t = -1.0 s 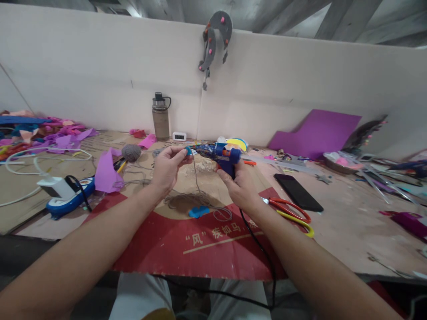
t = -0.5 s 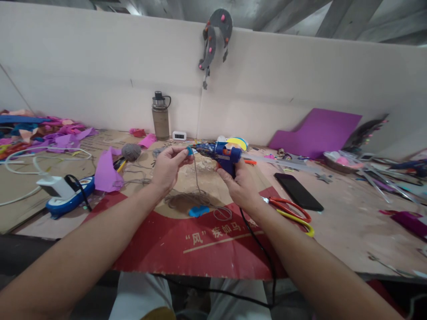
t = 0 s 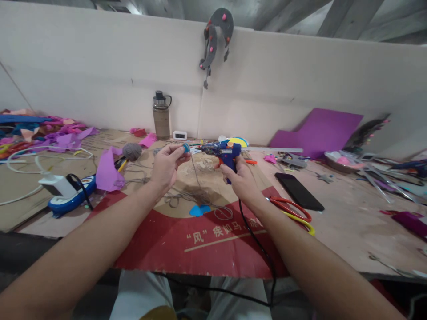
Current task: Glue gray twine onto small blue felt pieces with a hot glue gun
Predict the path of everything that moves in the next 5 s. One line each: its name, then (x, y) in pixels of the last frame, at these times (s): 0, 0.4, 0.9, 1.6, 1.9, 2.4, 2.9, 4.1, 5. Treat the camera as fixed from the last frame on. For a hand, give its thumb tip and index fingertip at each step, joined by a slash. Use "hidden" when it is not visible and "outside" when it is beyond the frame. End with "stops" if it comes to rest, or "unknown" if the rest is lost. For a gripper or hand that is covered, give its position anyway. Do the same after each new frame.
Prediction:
small blue felt piece: (186, 148) (190, 150) (195, 155) (202, 160) (201, 160) (202, 162) stops
left hand: (187, 147)/(183, 148) (189, 151)/(187, 152) (195, 155)/(193, 156) (203, 156)/(200, 159) (203, 157)/(199, 160) stops

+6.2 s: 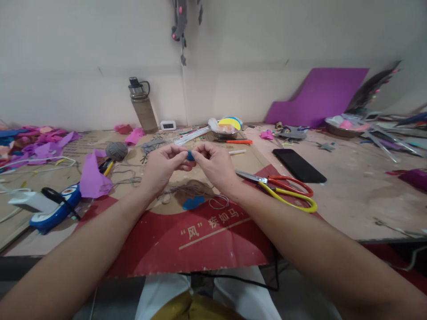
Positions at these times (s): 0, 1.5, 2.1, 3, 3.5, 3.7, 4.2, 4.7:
blue hot glue gun: hidden (208, 158) (205, 128) (194, 139) (194, 139) (195, 138) (196, 137) (198, 137)
small blue felt piece: (190, 156) (165, 136) (161, 136) stops
left hand: (191, 153)/(188, 154) (161, 134)/(161, 138) (156, 134)/(158, 137) stops
right hand: (193, 152)/(196, 158) (213, 166)/(216, 168) (203, 147)/(204, 140) (195, 156)/(193, 149) (194, 156)/(193, 150) (194, 155)/(193, 148) stops

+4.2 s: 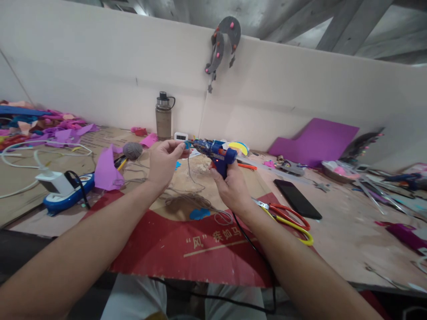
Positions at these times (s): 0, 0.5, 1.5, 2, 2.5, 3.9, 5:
small blue felt piece: (187, 145) (187, 143) (188, 145) (187, 144) (187, 144) (203, 159) (204, 161)
left hand: (185, 143)/(185, 145) (184, 143)/(184, 144) (185, 143)/(184, 145) (185, 143)/(185, 145) (184, 143)/(183, 145) (201, 156)/(200, 156) (202, 158)/(201, 159)

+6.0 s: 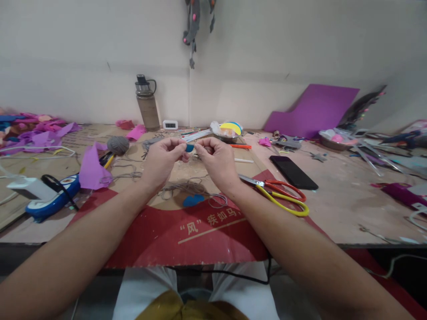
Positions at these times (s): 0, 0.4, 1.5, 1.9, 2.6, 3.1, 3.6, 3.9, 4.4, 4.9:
small blue felt piece: (189, 148) (191, 148) (192, 152) (191, 152) (191, 156) (192, 159) (191, 157) (192, 158) (193, 161) (190, 156)
left hand: (188, 145)/(187, 146) (189, 145)/(187, 146) (194, 148)/(192, 150) (189, 144)/(194, 149) (189, 146)/(192, 154) (191, 156)/(189, 158) (190, 153)/(188, 157) (191, 155)/(189, 158) (193, 159)/(194, 159) (189, 155)/(189, 156)
right hand: (196, 145)/(196, 149) (196, 146)/(197, 149) (196, 149)/(198, 152) (197, 149)/(199, 153) (196, 153)/(198, 156) (195, 156)/(195, 158) (195, 154)/(195, 154) (196, 156)/(195, 157) stops

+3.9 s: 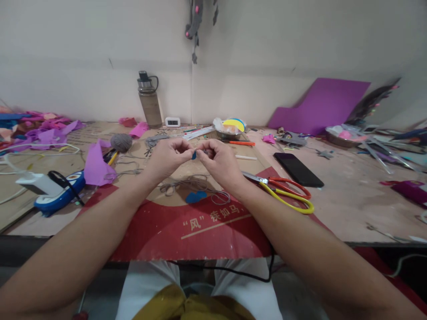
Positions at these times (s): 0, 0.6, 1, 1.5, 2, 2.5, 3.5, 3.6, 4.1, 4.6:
blue hot glue gun: hidden hidden hidden hidden hidden hidden hidden hidden (207, 153) (215, 153)
small blue felt piece: (194, 155) (196, 158) (193, 152) (191, 149) (191, 144) (195, 148) (193, 142) (193, 141) (182, 133) (175, 128)
left hand: (193, 152)/(192, 155) (196, 155)/(196, 155) (191, 151)/(191, 153) (192, 145)/(189, 148) (190, 143)/(190, 141) (195, 149)/(195, 145) (192, 143)/(190, 144) (191, 142)/(189, 144) (181, 134)/(177, 136) (174, 130)/(170, 131)
right hand: (198, 152)/(198, 153) (199, 155)/(200, 155) (199, 152)/(200, 154) (196, 151)/(199, 160) (195, 153)/(194, 157) (198, 151)/(200, 145) (199, 148)/(197, 152) (198, 150)/(195, 155) (208, 141)/(208, 155) (217, 159)/(220, 163)

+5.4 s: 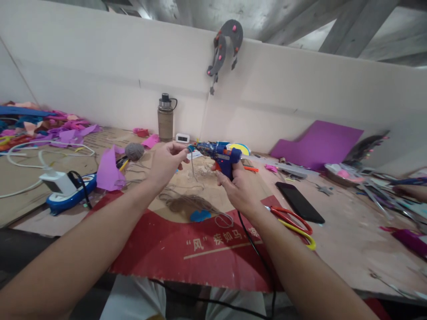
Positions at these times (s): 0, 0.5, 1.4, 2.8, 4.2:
small blue felt piece: (191, 148) (191, 148) (191, 148) (194, 153) (202, 159)
left hand: (189, 150)/(187, 151) (189, 150)/(188, 150) (189, 150)/(189, 151) (192, 154)/(188, 154) (202, 159)/(196, 159)
right hand: (218, 172)/(216, 164) (217, 173)/(216, 167) (217, 172)/(215, 164) (217, 168)/(221, 171) (211, 155)/(212, 161)

